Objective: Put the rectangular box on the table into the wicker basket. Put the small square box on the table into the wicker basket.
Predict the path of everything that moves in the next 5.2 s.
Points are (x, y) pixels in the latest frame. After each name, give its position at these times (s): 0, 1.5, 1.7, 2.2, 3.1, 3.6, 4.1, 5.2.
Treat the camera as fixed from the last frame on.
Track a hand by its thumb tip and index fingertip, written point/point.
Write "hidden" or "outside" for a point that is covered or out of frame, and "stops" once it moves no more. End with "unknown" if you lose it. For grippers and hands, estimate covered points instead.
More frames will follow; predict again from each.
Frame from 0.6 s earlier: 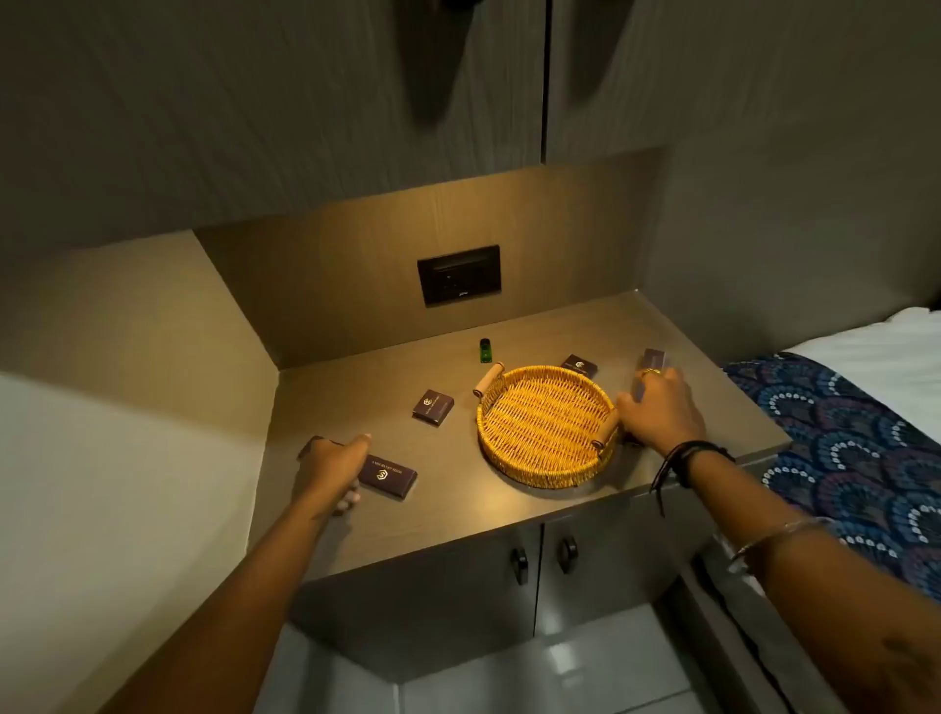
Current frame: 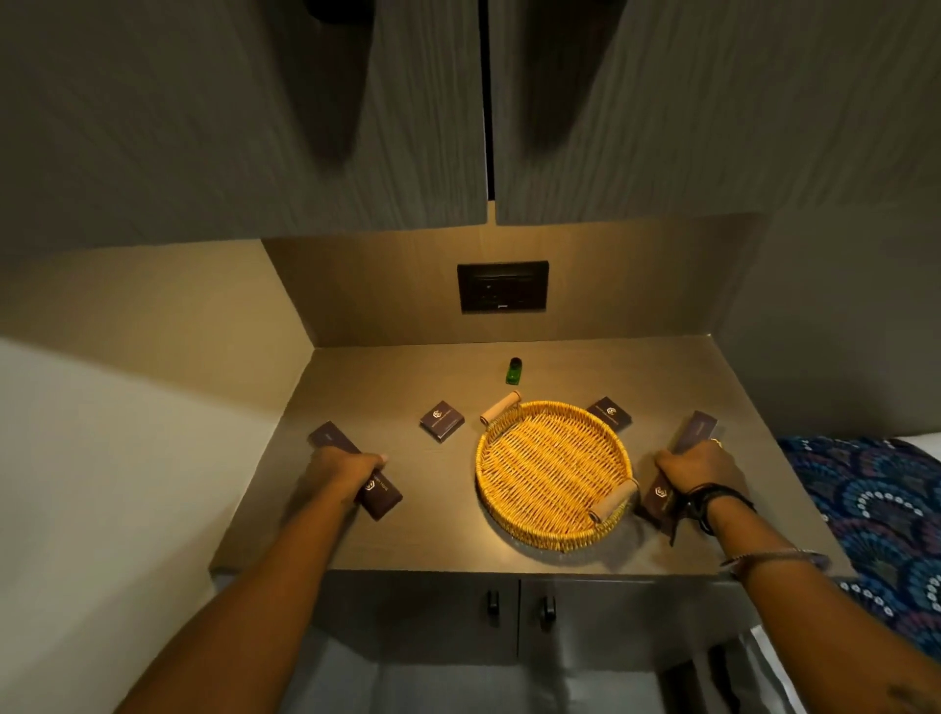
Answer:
long brown rectangular box: (354, 470) (543, 422) (540, 425) (525, 433) stops
long brown rectangular box: (678, 468) (589, 459) (589, 461) (587, 471) (580, 478) stops
small brown square box: (441, 421) (441, 421) (441, 421) (441, 421) (441, 421) (443, 419) (446, 418) (519, 403)
small brown square box: (609, 415) (609, 415) (609, 415) (609, 415) (609, 415) (609, 415) (599, 412) (593, 389)
left hand: (383, 459)/(354, 469) (543, 427)/(536, 419) (540, 430)/(532, 422) (530, 439)/(524, 430) (519, 402)/(513, 392) (448, 424)/(438, 409) (454, 434)/(434, 416) (520, 422)/(518, 384)
right hand: (660, 454)/(678, 471) (581, 443)/(598, 452) (580, 454)/(592, 461) (576, 459)/(587, 470) (618, 410)/(634, 412) (598, 397)/(612, 395) (591, 422)/(611, 417) (583, 409)/(603, 399)

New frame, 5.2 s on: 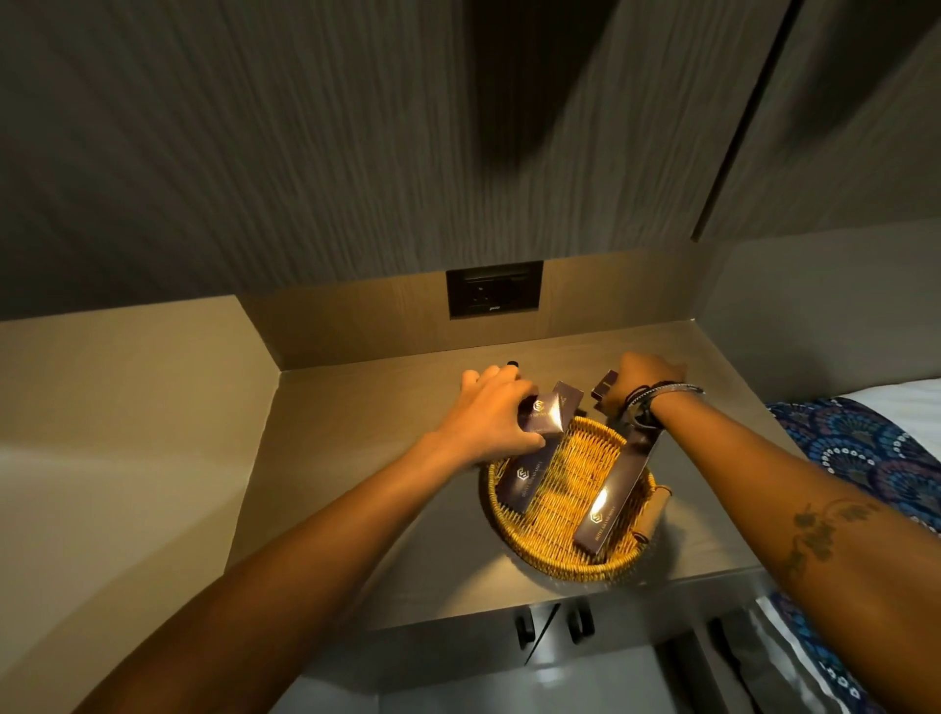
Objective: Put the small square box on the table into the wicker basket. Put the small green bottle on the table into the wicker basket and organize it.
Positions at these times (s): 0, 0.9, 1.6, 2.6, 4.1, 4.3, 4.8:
small brown square box: (543, 415) (563, 490) (558, 501) stops
small brown square box: (607, 389) (590, 446) (574, 466) stops
small green bottle: (513, 369) (513, 369) hidden (549, 345) hidden hidden (598, 438)
left hand: (549, 436)/(537, 394) (567, 509)/(566, 480) (537, 397)/(548, 390) (557, 350)/(549, 362) (517, 408)/(525, 389) (523, 410)/(523, 392) (523, 427)/(512, 425)
right hand: (600, 411)/(619, 399) (579, 465)/(599, 449) (578, 469)/(589, 467) (598, 401)/(599, 414) (593, 427)/(596, 426) (589, 429)/(598, 427) (639, 475)/(660, 485)

